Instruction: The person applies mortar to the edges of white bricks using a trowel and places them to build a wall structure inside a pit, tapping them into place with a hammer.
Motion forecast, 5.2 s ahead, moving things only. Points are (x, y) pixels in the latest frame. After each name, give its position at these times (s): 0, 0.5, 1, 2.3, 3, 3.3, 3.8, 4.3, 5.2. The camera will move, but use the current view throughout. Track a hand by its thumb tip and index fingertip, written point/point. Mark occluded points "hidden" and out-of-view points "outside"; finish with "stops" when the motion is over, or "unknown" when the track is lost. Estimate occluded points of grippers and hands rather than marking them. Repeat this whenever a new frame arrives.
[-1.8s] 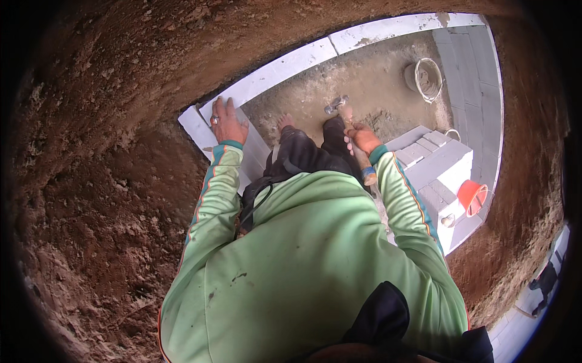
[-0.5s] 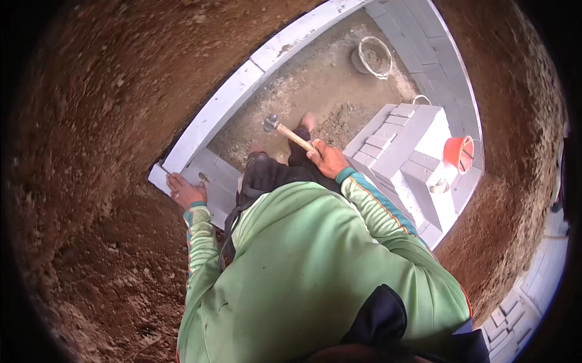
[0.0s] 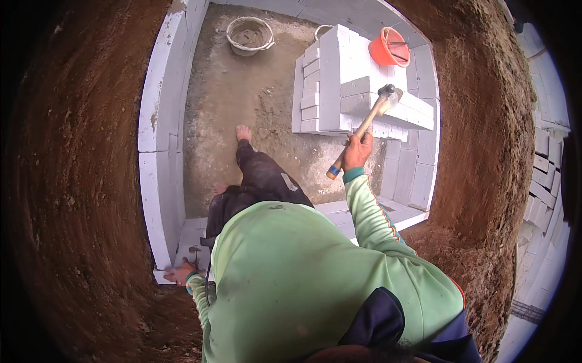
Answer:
claw hammer with wooden handle: (364, 127) (403, 116) (401, 106) hidden hidden hidden hidden hidden hidden
metal trowel with pale handle: (390, 101) (390, 101) (378, 77) (249, 38) (155, 131) (162, 109) (163, 126) (146, 146) (175, 205)
left hand: (183, 259)/(163, 270) (185, 253)/(162, 250) (200, 240)/(179, 231) (299, 250)/(292, 256) (285, 226)/(279, 231) (304, 234)/(300, 236) (288, 194)/(286, 198) (311, 143)/(310, 150) (300, 189)/(299, 191)
right hand: (352, 134)/(363, 124) (393, 117)/(396, 119) (367, 93)/(373, 94) (256, 47)/(256, 48) (184, 111)/(177, 108) (189, 92)/(183, 87) (180, 99)/(175, 96) (155, 123)/(149, 119) (179, 175)/(185, 173)

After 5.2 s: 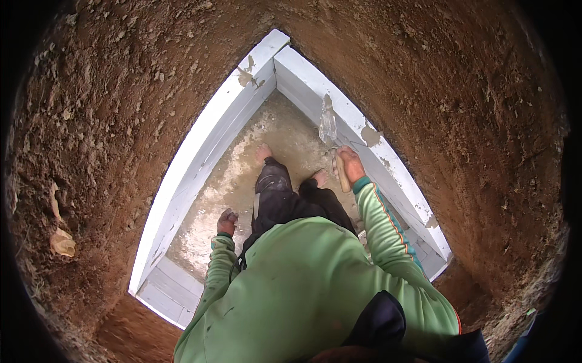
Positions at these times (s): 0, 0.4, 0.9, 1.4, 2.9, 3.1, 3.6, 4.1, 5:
metal trowel with pale handle: (329, 132) (301, 75) (262, 90) (264, 79) (367, 171) (361, 164) (340, 138) (370, 179) (287, 89)
left hand: (235, 215)/(231, 209) (209, 218)/(205, 214) (207, 214)/(206, 210) (198, 202)/(196, 198) (209, 187)/(206, 182) (213, 181)/(208, 174) (232, 222)/(226, 215) (247, 263)/(241, 256) (236, 249)/(232, 244)
right hand: (340, 149)/(336, 153) (308, 89)/(310, 91) (273, 100)/(283, 102) (266, 98)/(276, 97) (346, 188)/(352, 189) (343, 182)/(348, 183) (341, 158)/(345, 155) (367, 193)/(369, 192) (290, 109)/(294, 103)

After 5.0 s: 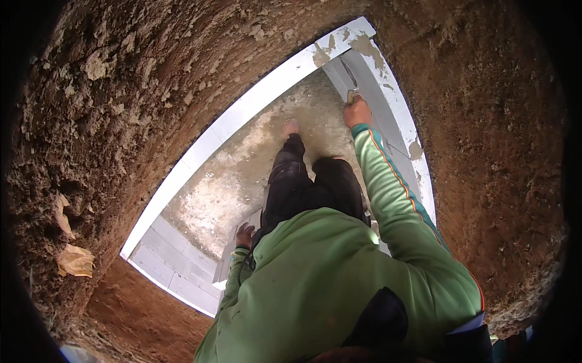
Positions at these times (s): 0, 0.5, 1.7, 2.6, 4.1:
metal trowel with pale handle: (351, 79) (365, 89) (371, 102) (384, 93) (371, 76)
left hand: (253, 226)/(248, 220) (246, 188)/(242, 183) (243, 208)/(237, 201) (231, 206)/(223, 194) (237, 198)/(234, 188)
right hand: (350, 101)/(354, 95) (363, 124)/(371, 118) (360, 130)/(357, 128) (354, 98)/(361, 103) (353, 107)/(364, 107)

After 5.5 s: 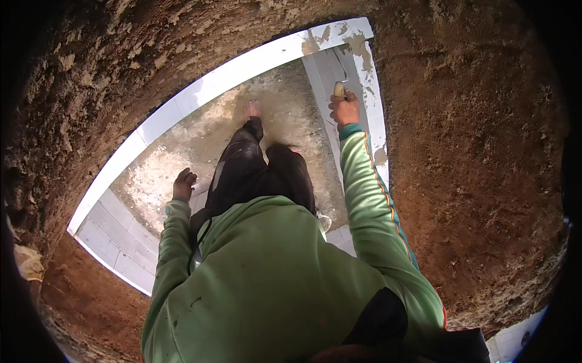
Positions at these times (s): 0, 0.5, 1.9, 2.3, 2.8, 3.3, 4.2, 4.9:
metal trowel with pale handle: (343, 70) (337, 123) (300, 232) (295, 207) (315, 221) (322, 232) (365, 47) (363, 132)
left hand: (194, 176)/(190, 169) (197, 165)/(193, 158) (268, 143)/(260, 125) (286, 151)/(277, 132) (283, 151)/(276, 132) (196, 150)/(200, 131) (173, 170)/(169, 166) (178, 150)/(176, 145)
right hand: (334, 98)/(340, 91) (326, 155)/(331, 155) (293, 233)/(291, 234) (289, 211)/(288, 211) (310, 219)/(309, 218) (308, 238)/(311, 237) (359, 83)/(365, 74) (353, 160)/(363, 149)

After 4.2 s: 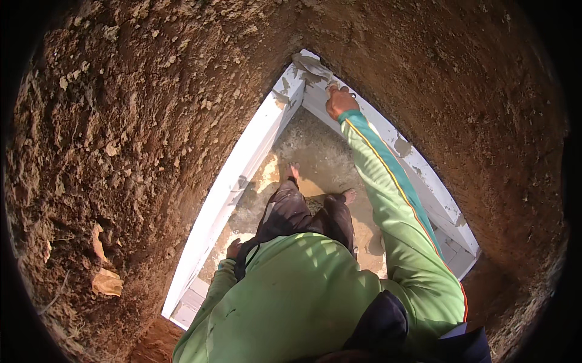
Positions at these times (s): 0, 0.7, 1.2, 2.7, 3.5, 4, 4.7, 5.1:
metal trowel with pale handle: (317, 72) (375, 135) (293, 89) (377, 152) (347, 150) (348, 113) (281, 77) (288, 84)
left hand: (244, 243)/(240, 241) (238, 224)/(237, 222) (234, 215)/(230, 210) (209, 216)/(209, 211) (240, 195)/(237, 189) (236, 207)/(234, 203) (229, 218)/(229, 215) (224, 218)/(221, 214)
right hand: (334, 101)/(335, 91) (381, 165)/(384, 150) (300, 123)/(309, 112) (360, 166)/(361, 168) (346, 174)/(353, 168) (348, 141)/(351, 138) (268, 92)/(266, 96) (284, 97)/(279, 102)

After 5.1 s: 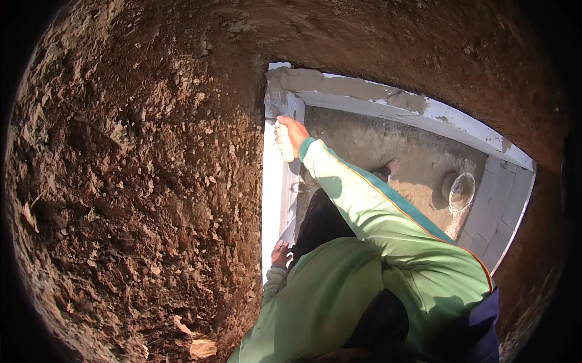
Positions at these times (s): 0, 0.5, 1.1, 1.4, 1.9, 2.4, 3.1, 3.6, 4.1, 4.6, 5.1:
metal trowel with pale handle: (276, 103) (401, 123) (447, 135) (426, 123) (466, 141) (388, 109) (455, 139) (435, 174) (377, 116) (397, 151) (392, 117)
left hand: (287, 243)/(283, 239) (286, 224)/(285, 220) (274, 224)/(275, 218) (278, 220)/(280, 213) (278, 218)/(278, 211) (281, 214)/(277, 209) (279, 217)/(276, 212) (297, 208)/(292, 202) (286, 218)/(279, 212) (288, 231)/(283, 226) (277, 240)/(272, 234)
right hand: (281, 118)/(279, 125) (398, 146)/(404, 145) (446, 158)/(450, 156) (436, 154)/(439, 146) (456, 160)/(460, 158) (386, 139)/(390, 133) (443, 153)/(446, 153) (422, 183)/(424, 184) (375, 138)/(368, 139) (385, 172)/(387, 169) (376, 131)/(384, 130)

